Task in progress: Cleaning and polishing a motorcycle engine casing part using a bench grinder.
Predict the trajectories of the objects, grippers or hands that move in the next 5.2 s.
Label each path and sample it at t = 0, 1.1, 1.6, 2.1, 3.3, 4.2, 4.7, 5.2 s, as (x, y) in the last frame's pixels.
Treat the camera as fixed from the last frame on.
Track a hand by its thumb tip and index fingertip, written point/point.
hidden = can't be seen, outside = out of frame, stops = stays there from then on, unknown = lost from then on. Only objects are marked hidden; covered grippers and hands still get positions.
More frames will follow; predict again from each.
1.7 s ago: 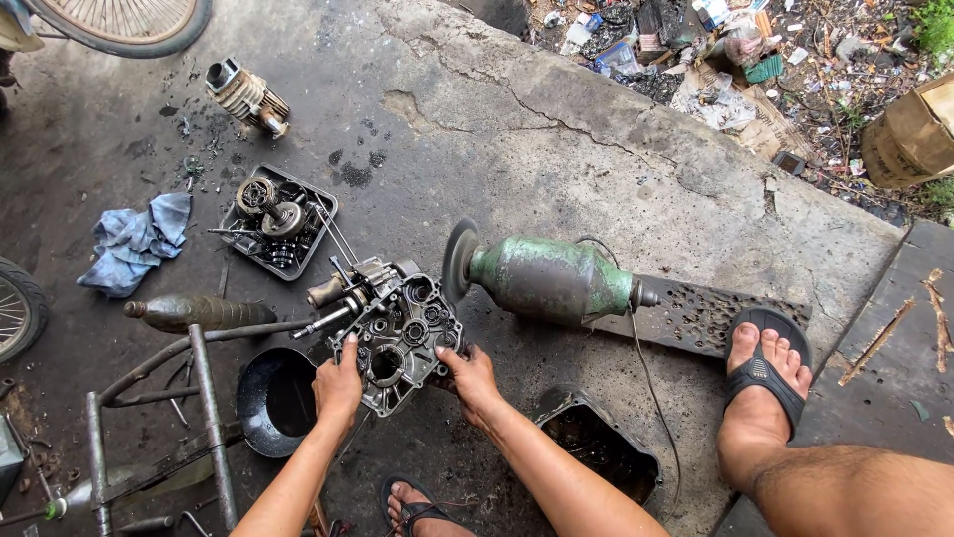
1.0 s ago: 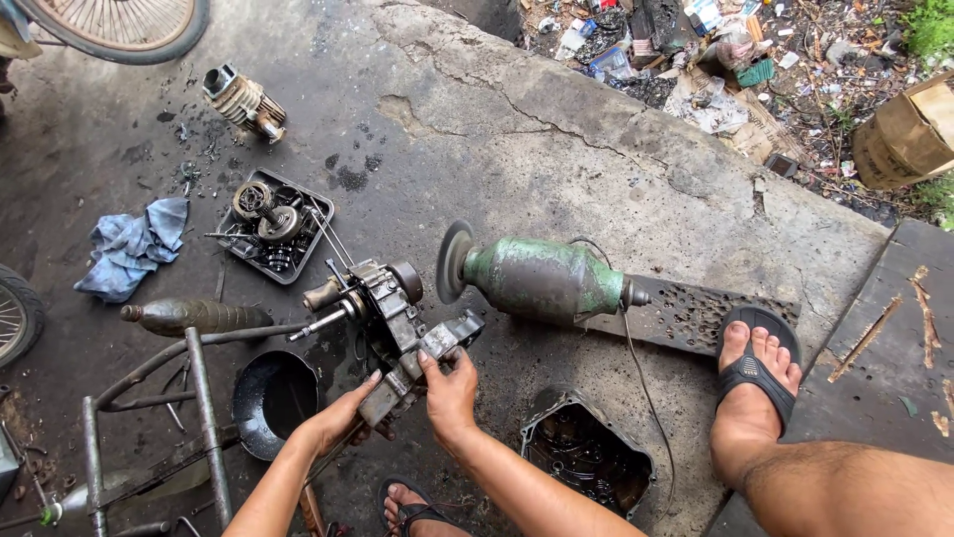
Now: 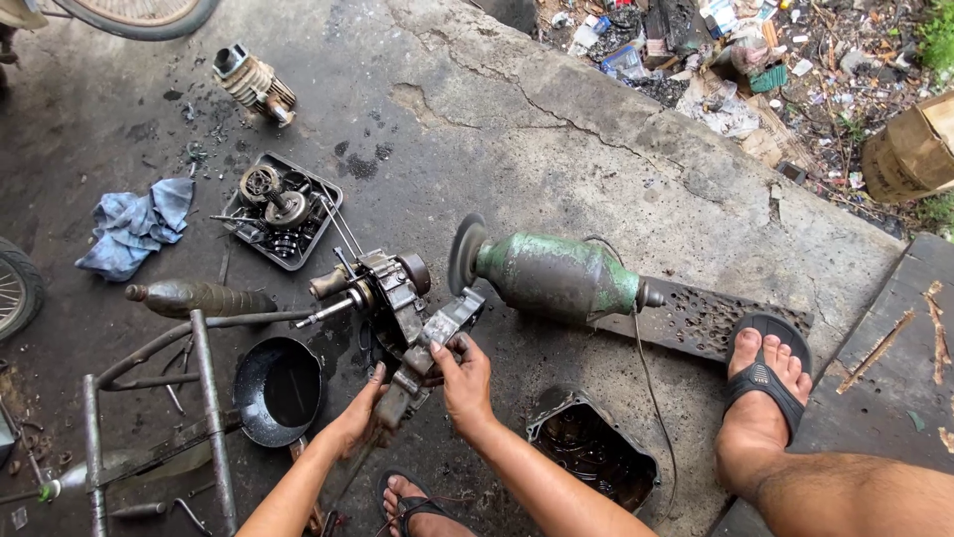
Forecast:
crankcase half with two long studs: (425, 358) (402, 361) (403, 349) (401, 344) (407, 336) (402, 353) (414, 339) (409, 334)
left hand: (377, 368)/(406, 398) (358, 353)/(359, 376) (360, 334)/(356, 362) (357, 331)/(354, 354) (362, 323)/(362, 338) (351, 303)/(353, 337) (371, 287)/(370, 324) (357, 285)/(360, 325)
right hand: (436, 344)/(434, 344) (443, 356)/(440, 352) (443, 351)/(435, 347) (440, 340)/(430, 339) (441, 350)/(442, 339) (456, 361)/(446, 365) (468, 348)/(459, 358) (463, 335)/(456, 349)

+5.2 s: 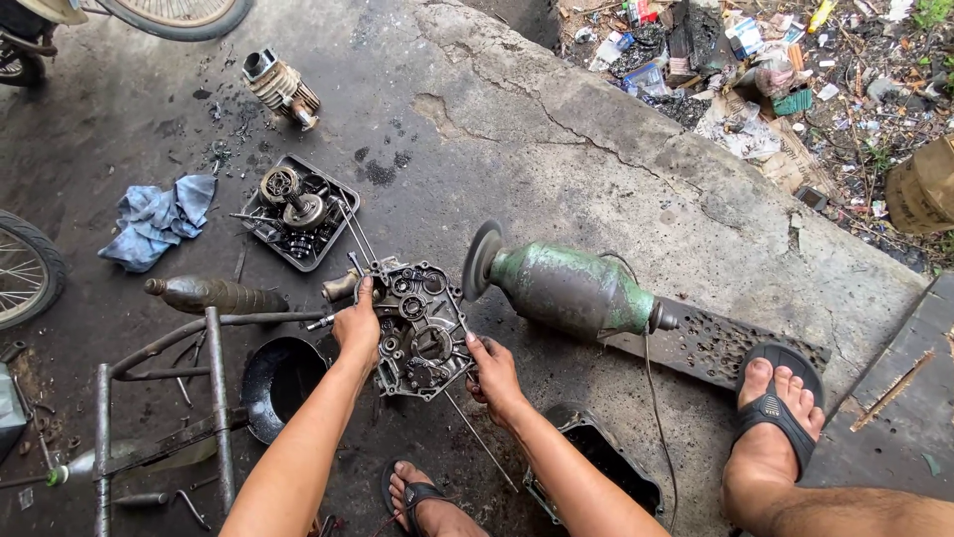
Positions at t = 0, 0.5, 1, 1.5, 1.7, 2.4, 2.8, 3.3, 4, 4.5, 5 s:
crankcase half with two long studs: (417, 331) (425, 326) (432, 334) (408, 328) (410, 323) (413, 309) (413, 307) (412, 299) (406, 299) (396, 281) (389, 264)
left hand: (368, 279)/(368, 319) (368, 284)/(372, 322) (370, 302)/(390, 340) (355, 277)/(363, 316) (356, 275)/(362, 314) (361, 261)/(355, 297) (358, 264)/(352, 300) (348, 260)/(366, 294) (346, 258)/(358, 297) (336, 236)/(344, 278) (321, 227)/(340, 267)
right hand: (471, 335)/(464, 349) (477, 314)/(474, 330) (480, 316)/(482, 336) (455, 351)/(450, 369) (442, 384)/(453, 389) (442, 372)/(456, 376) (448, 361)/(460, 363) (449, 357)/(472, 360) (451, 371)/(477, 364) (442, 346)/(465, 344) (447, 323)/(469, 321)

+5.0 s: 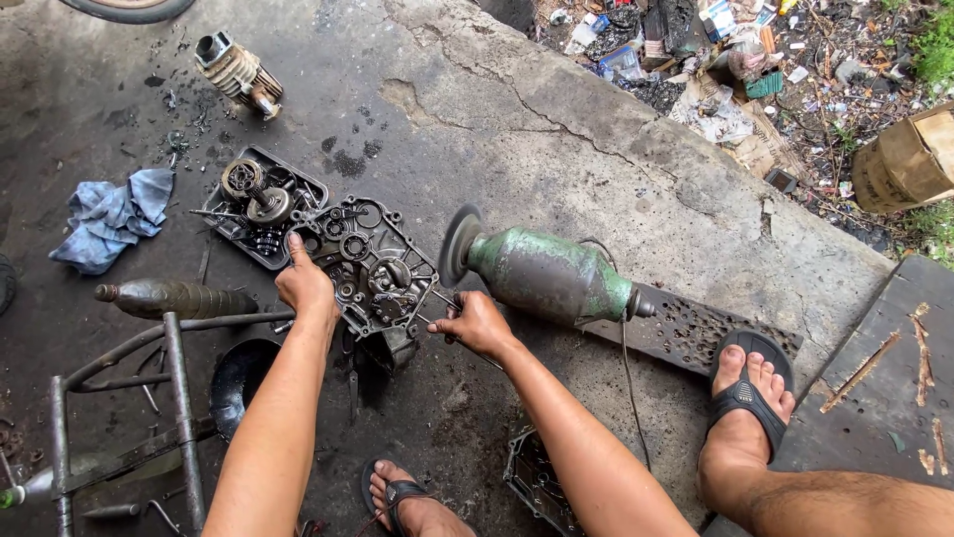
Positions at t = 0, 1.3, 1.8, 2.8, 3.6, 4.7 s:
crankcase half with two long studs: (367, 268) (379, 376) (394, 388) (437, 376) (440, 368) (429, 343)
left hand: (293, 231)/(315, 272) (322, 305)/(328, 346) (345, 315)/(362, 335) (381, 327)/(400, 330) (394, 304)/(388, 328) (375, 307)/(381, 306)
right hand: (430, 329)/(452, 326) (442, 371)/(416, 340) (428, 396)/(433, 364) (453, 339)/(479, 348) (453, 319)/(479, 343) (448, 325)/(476, 333)

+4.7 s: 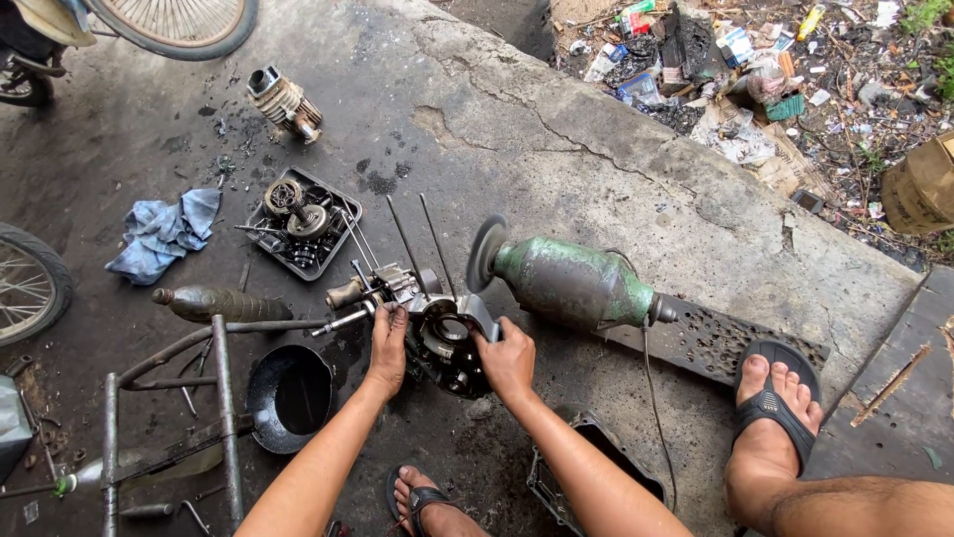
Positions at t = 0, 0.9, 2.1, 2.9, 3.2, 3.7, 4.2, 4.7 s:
crankcase half with two long studs: (450, 343) (468, 339) (473, 330) (475, 320) (470, 321) (403, 336) (343, 289) (324, 347)
left hand: (401, 308)/(405, 309) (476, 340)/(468, 327) (474, 334)/(472, 319) (475, 315)/(472, 303) (466, 314)/(463, 308) (386, 306)/(389, 302) (284, 251)/(293, 247) (312, 311)/(331, 286)
right hand: (469, 325)/(495, 334) (473, 361)/(498, 353) (467, 359)/(491, 352) (467, 340)/(492, 336) (457, 345)/(485, 338) (371, 381)/(408, 349) (381, 344)/(402, 297) (370, 228)/(313, 216)

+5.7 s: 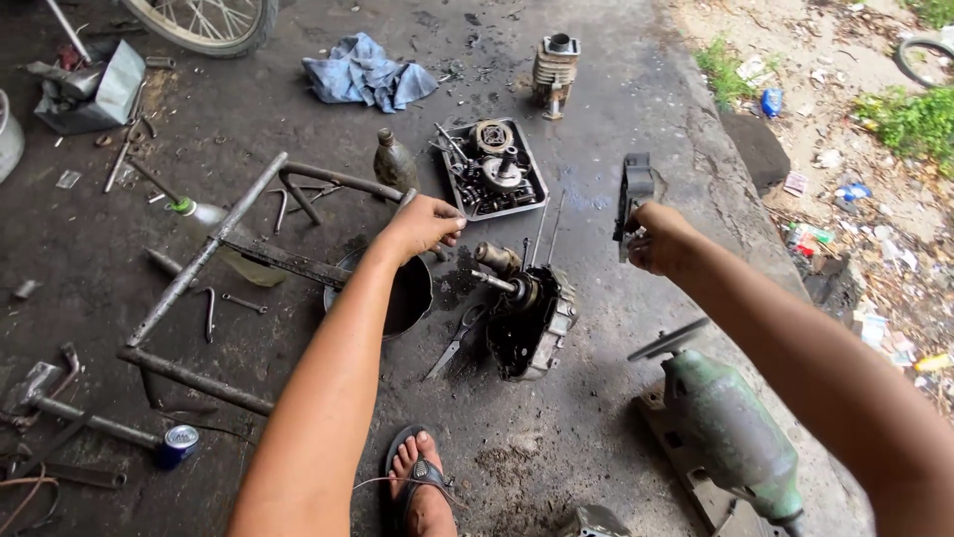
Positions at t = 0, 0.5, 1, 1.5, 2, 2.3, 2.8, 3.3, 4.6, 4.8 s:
crankcase half with two long studs: (635, 201) (617, 188) (579, 164) stops
domed metal engine side cover: (593, 524) (593, 524) (593, 524) (593, 524) outside (560, 456) (522, 423) (553, 411) (578, 385) (580, 390)
left hand: (463, 221)/(464, 226) (466, 237)/(464, 241) (458, 256)/(456, 257) (470, 309)/(467, 304) (527, 422)/(524, 402) (544, 343)/(582, 389) (536, 386)/(531, 367) (581, 402)/(565, 355) (594, 388)/(568, 337) (603, 389)/(576, 340)
right hand: (630, 224)/(635, 224) (599, 151)/(600, 163) (535, 159)/(535, 154) (566, 505)/(557, 470) (596, 468)/(571, 437) (607, 386)/(596, 352) (583, 427)/(561, 419) (613, 429)/(582, 414) (628, 386)/(606, 376) (630, 393)/(605, 379)

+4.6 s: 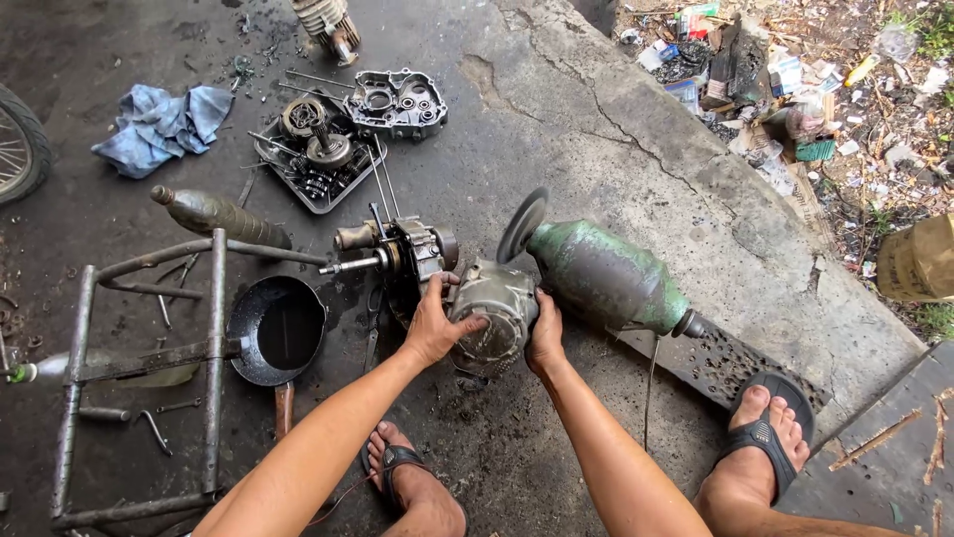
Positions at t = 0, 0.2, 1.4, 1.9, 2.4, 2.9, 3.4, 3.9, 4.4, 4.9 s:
domed metal engine side cover: (490, 318) (495, 321) (470, 335) (474, 328) (474, 346) (477, 343) (480, 305) (486, 322) (479, 355) (478, 325)
left hand: (489, 318)/(456, 281) (496, 315)/(465, 280) (434, 289)/(427, 292) (436, 277)/(434, 296) (432, 331)/(414, 285) (433, 320)/(426, 291) (443, 262)/(427, 262) (455, 292)/(433, 275) (440, 384)/(428, 303) (438, 325)/(424, 287)
right hand: (544, 291)/(525, 292) (548, 297)/(526, 295) (502, 312)/(500, 295) (504, 295)/(505, 290) (500, 333)/(506, 306) (517, 345)/(515, 324) (522, 302)/(500, 308) (529, 320)/(508, 319) (550, 299)/(517, 306) (542, 324)/(518, 318)

